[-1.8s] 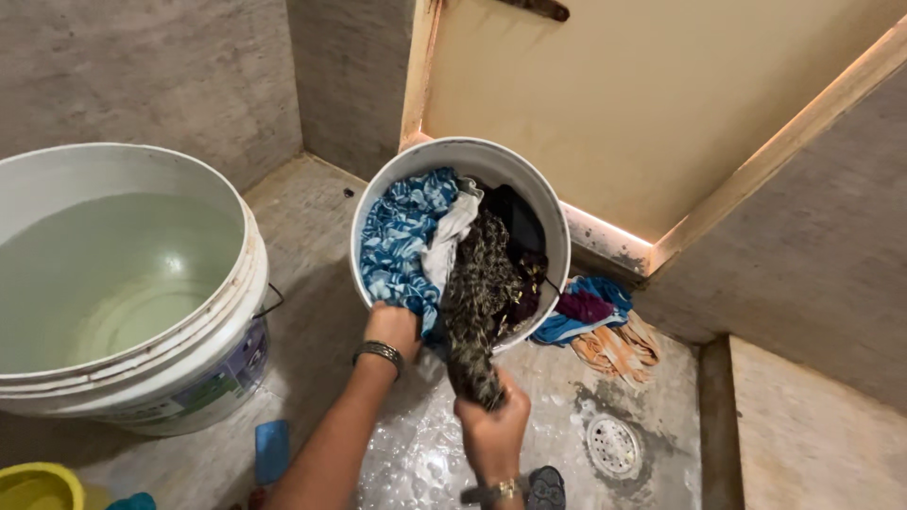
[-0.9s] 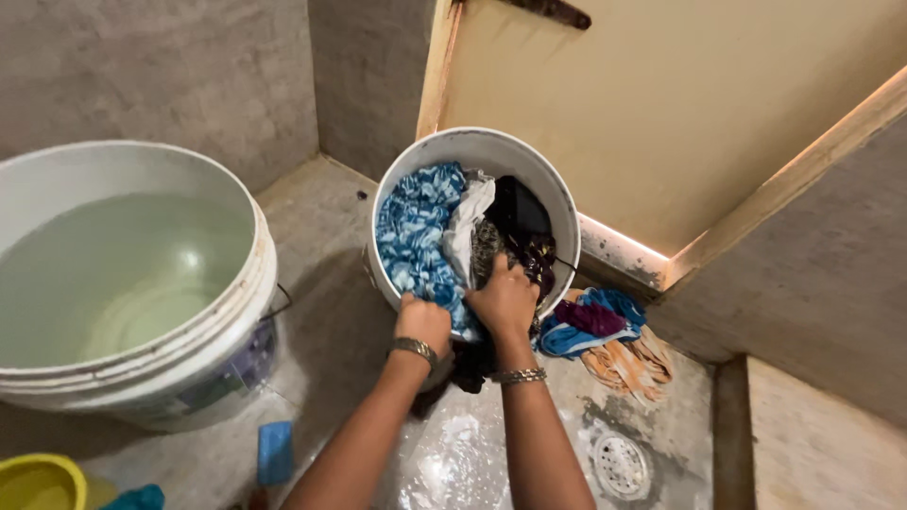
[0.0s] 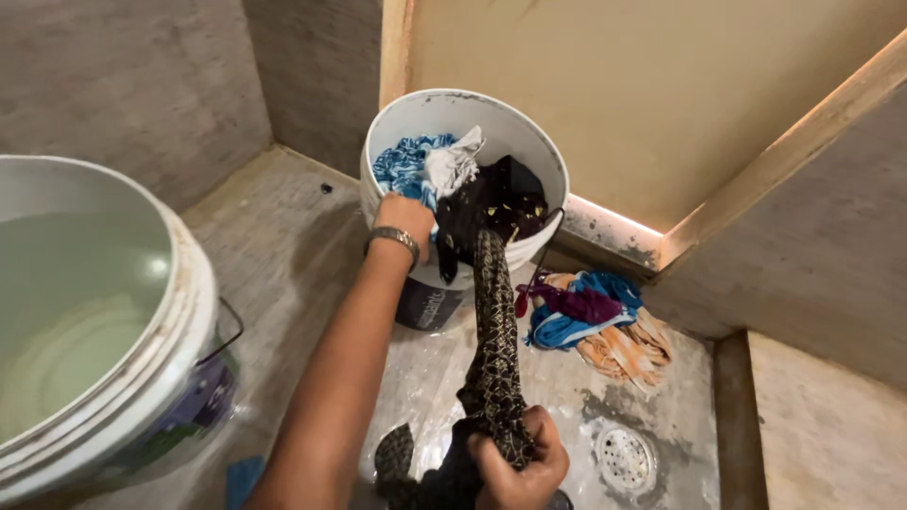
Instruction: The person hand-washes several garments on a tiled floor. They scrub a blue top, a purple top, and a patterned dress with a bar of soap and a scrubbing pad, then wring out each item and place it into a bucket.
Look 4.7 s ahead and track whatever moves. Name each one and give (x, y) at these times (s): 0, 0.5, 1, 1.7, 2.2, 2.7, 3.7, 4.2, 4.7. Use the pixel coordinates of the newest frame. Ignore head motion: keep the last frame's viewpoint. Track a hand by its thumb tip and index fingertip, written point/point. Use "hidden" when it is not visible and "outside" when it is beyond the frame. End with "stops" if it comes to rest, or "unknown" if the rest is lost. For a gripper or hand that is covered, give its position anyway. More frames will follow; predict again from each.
black and beige patterned dress: (492, 375) (426, 352) (474, 355) outside outside outside outside outside outside
white Asian Paints bucket of clothes: (461, 205) (459, 297) stops
left hand: (413, 250)/(412, 236) (462, 270)/(449, 280) (582, 248)/(556, 267) outside outside outside outside outside outside
right hand: (483, 444)/(503, 441) (389, 439)/(402, 423) (441, 468)/(434, 459) outside outside outside outside outside outside

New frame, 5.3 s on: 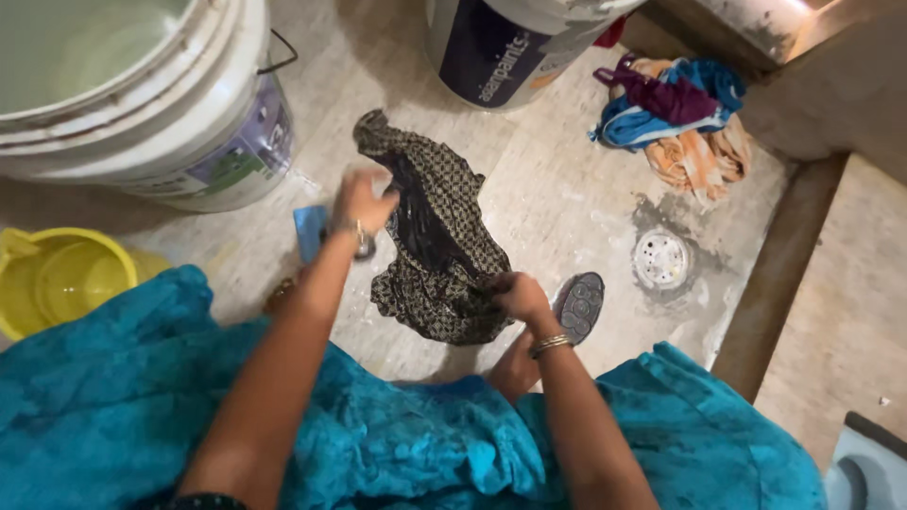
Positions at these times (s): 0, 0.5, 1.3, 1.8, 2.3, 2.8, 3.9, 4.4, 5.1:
black and beige patterned dress: (439, 234) (440, 231) (435, 229) (404, 266) (397, 260) (507, 263) (493, 256) (545, 271) (477, 287)
left hand: (394, 196)/(384, 176) (435, 305)/(431, 296) (422, 301)/(426, 272) (401, 226)/(396, 222) (327, 174)/(325, 156) (382, 260)/(387, 245) (329, 180)/(323, 172) (334, 197)/(321, 126) (455, 295)/(405, 192)
right hand: (497, 293)/(491, 279) (472, 302)/(476, 296) (449, 292)/(460, 282) (438, 266)/(441, 241) (523, 223)/(523, 224) (683, 195)/(675, 197) (716, 196)/(705, 206) (844, 221)/(840, 227) (462, 291)/(459, 270)

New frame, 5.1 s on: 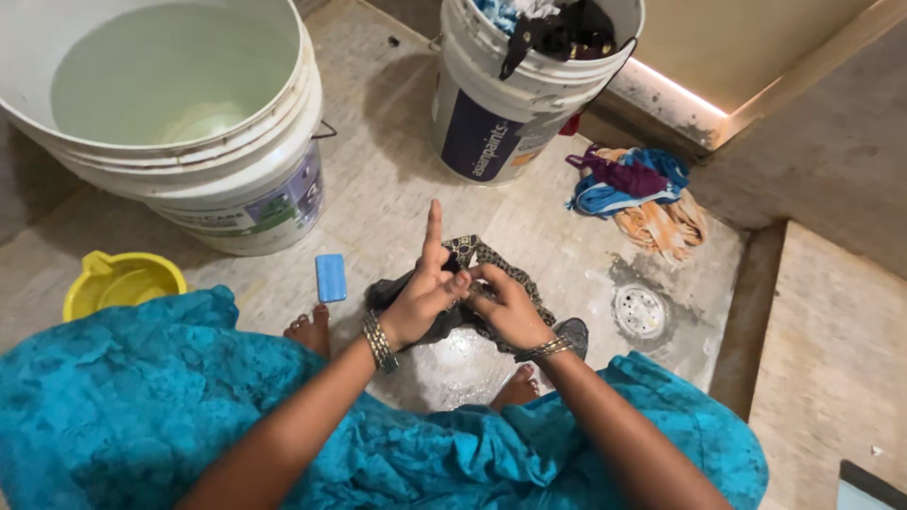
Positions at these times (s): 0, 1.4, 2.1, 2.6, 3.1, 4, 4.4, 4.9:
black and beige patterned dress: (479, 283) (538, 286) (546, 297) (515, 313) (494, 322) (491, 305) (493, 298) (477, 262)
left hand: (463, 274)/(427, 205) (444, 399)/(443, 375) (458, 360)/(453, 357) (476, 324)/(468, 319) (464, 318)/(458, 300) (396, 271)/(391, 268) (400, 253)/(392, 252) (343, 213)/(341, 189)
right hand: (467, 293)/(465, 279) (664, 217)/(665, 197) (661, 224)/(657, 204) (561, 272)/(558, 258) (517, 290)/(528, 290) (622, 236)/(626, 246) (721, 221)/(710, 227) (702, 232)/(694, 231)

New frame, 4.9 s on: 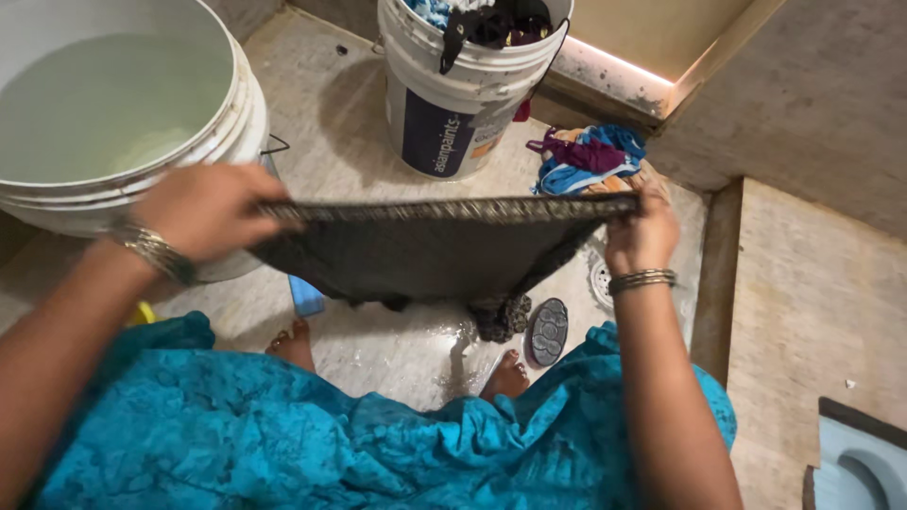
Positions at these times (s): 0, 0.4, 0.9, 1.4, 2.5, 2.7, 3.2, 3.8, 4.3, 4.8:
black and beige patterned dress: (432, 252) (312, 223) (288, 226) (306, 195) (430, 87) (435, 155) (393, 160) (406, 185) (426, 205) (444, 215)
blue soap bar: (305, 295) (305, 295) (305, 295) (305, 295) (305, 295) (305, 295) (305, 295) (300, 270) (313, 270) (461, 234)
left hand: (281, 224)/(276, 201) (120, 96)/(134, 123) (46, 69)/(54, 74) outside (54, 18)/outside (194, 193)/(211, 182) (275, 204)/(276, 193) (269, 279)/(266, 272) (273, 313)/(272, 308) (264, 323)/(268, 322)
right hand: (651, 185)/(643, 186) (506, 286)/(500, 278) (483, 301)/(493, 275) (655, 194)/(659, 185) (685, 142)/(679, 138) (655, 150)/(654, 145) (336, 296)/(341, 289) (321, 306)/(331, 299) (328, 289)/(320, 284) (459, 248)/(471, 247)

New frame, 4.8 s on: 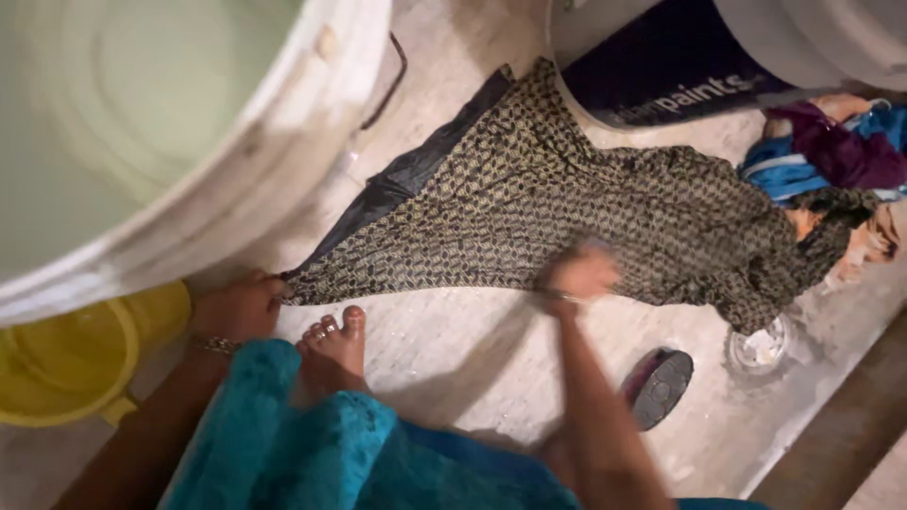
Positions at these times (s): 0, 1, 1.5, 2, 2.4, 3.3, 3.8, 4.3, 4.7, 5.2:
black and beige patterned dress: (574, 220) (576, 234) (579, 242) (563, 229) (565, 243) (574, 244) (585, 251) (610, 258) stops
blue soap bar: (584, 255) (417, 265) (488, 238) (395, 231) (382, 246) (389, 263) (399, 269) (535, 256) (526, 270) (512, 255)
yellow plastic mug: (78, 357) (78, 357) (78, 357) (78, 357) (78, 357) (78, 357) (78, 357) (63, 343) (357, 361) (93, 335)
left hand: (276, 301)/(281, 295) (287, 320)/(288, 301) (294, 310)/(292, 288) (283, 325)/(273, 295) (311, 302)/(302, 270) (289, 309)/(283, 303) (297, 311)/(291, 302) (149, 340)/(107, 343) (368, 449)/(352, 413) (138, 429)/(127, 399)
right hand: (563, 252)/(578, 254) (413, 291)/(408, 271) (452, 275)/(458, 256) (474, 266)/(475, 230) (388, 258)/(400, 243) (371, 261)/(356, 236) (401, 263)/(399, 243) (522, 275)/(512, 275) (460, 272)/(452, 274) (504, 272)/(517, 243)

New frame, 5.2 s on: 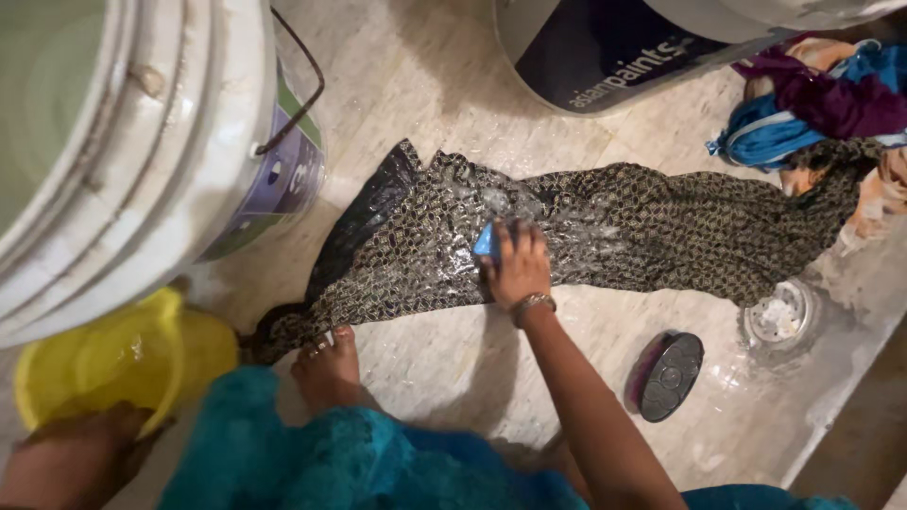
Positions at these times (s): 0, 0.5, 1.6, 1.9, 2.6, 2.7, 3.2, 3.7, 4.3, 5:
black and beige patterned dress: (581, 231) (559, 220) (492, 275) (517, 279) (503, 267) (494, 271) (515, 335) (596, 197) (523, 219) (518, 215)
blue soap bar: (493, 242) (444, 225) (649, 267) (400, 294) (470, 225) (537, 204) (621, 309) outside (668, 296) (603, 293)
yellow plastic mug: (120, 366) (96, 336) stops
left hand: (159, 442)/(149, 417) (317, 313)/(326, 298) (269, 332)/(247, 302) (319, 332)/(324, 310) (272, 335)/(276, 317) (275, 333)/(269, 317) (275, 313)/(270, 288) unknown
right hand: (489, 259)/(497, 230) (422, 250)/(436, 235) (616, 270)/(630, 258) (421, 295)/(425, 281) (487, 254)/(471, 250) (521, 227)/(522, 204) (601, 301)/(633, 280) outside (650, 294)/(674, 277) (575, 293)/(579, 278)

